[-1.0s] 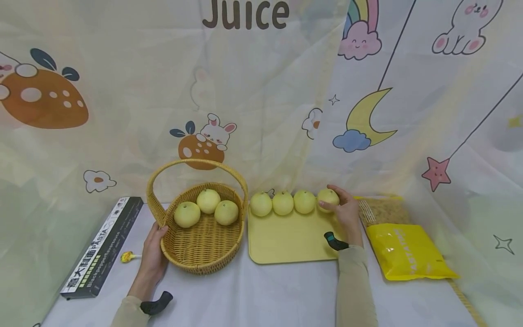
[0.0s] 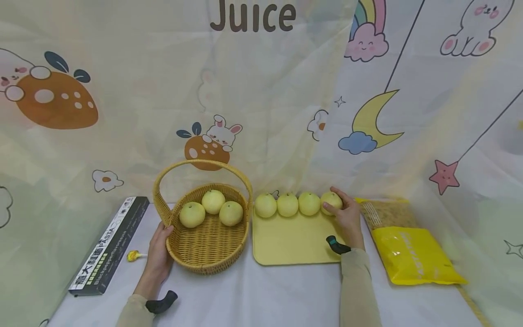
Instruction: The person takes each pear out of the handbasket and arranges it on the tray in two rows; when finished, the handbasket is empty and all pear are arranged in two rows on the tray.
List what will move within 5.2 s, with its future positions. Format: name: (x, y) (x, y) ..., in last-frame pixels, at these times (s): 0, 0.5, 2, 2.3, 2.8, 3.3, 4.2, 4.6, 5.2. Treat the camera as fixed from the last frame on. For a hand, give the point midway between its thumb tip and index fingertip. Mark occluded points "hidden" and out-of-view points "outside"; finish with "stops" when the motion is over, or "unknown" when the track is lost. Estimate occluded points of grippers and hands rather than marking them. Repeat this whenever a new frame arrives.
yellow-green pear: (230, 213) (230, 213) (230, 213) (230, 213) (230, 213) (224, 214) (218, 223) (216, 227) (206, 226)
right hand: (330, 195) (331, 195) (240, 210) (210, 221) (218, 218) (218, 212) (211, 223) (213, 225) (199, 227)

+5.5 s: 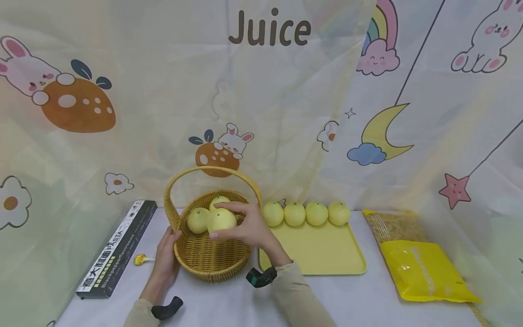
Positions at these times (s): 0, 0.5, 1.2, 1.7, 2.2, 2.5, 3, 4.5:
yellow-green pear: (221, 223) (257, 208) (280, 205) (278, 218) (278, 229) (277, 231) stops
right hand: (213, 221) (252, 205) (276, 201) (275, 216) (274, 228) (273, 230) (271, 234) (272, 229)

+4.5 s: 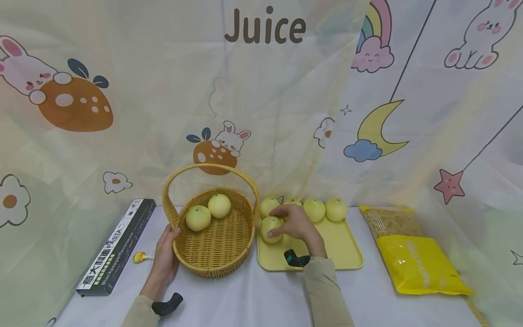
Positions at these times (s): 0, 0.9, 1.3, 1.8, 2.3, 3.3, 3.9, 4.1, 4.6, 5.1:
yellow-green pear: (198, 218) (198, 218) (198, 218) (198, 218) (198, 218) (195, 228) (196, 237) (197, 235) (208, 235) (227, 239)
right hand: (270, 226) (263, 214) (233, 230) (211, 228) (203, 217) (190, 228) (187, 242) (188, 238) (199, 235) (219, 236)

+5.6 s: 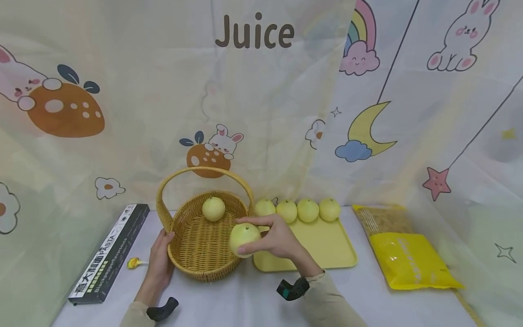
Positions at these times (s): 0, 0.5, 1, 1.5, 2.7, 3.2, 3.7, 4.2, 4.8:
yellow-green pear: (245, 240) (274, 224) (285, 220) (290, 224) (290, 232) stops
right hand: (239, 237) (270, 219) (282, 216) (287, 220) (288, 226) (290, 225) (291, 224) (290, 225) (290, 219)

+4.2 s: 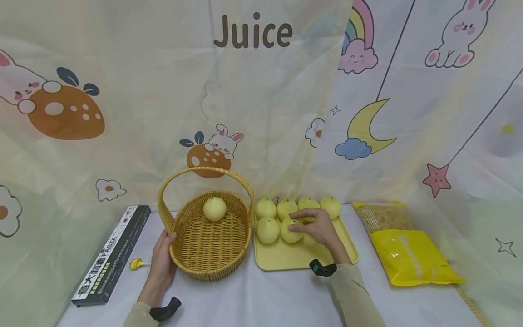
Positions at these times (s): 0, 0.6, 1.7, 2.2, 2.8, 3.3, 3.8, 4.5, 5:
yellow-green pear: (215, 209) (215, 209) (215, 209) (215, 209) (213, 209) (209, 214) stops
right hand: (292, 223) (291, 218) (212, 230) (220, 207) (214, 211) (211, 216) (206, 217) (200, 217) (202, 215)

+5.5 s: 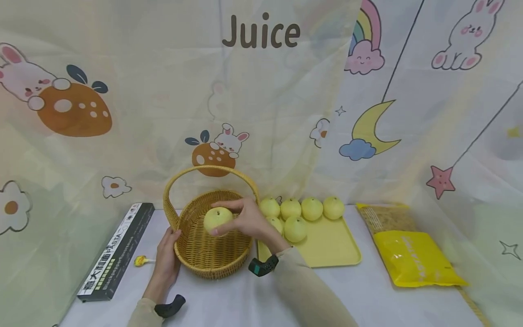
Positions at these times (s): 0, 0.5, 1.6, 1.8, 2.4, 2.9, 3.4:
yellow-green pear: (218, 222) (240, 221) (311, 216) (321, 218) (327, 222) (321, 229) (321, 229)
right hand: (211, 219) (233, 219) (308, 210) (319, 211) (327, 215) (321, 221) (322, 219)

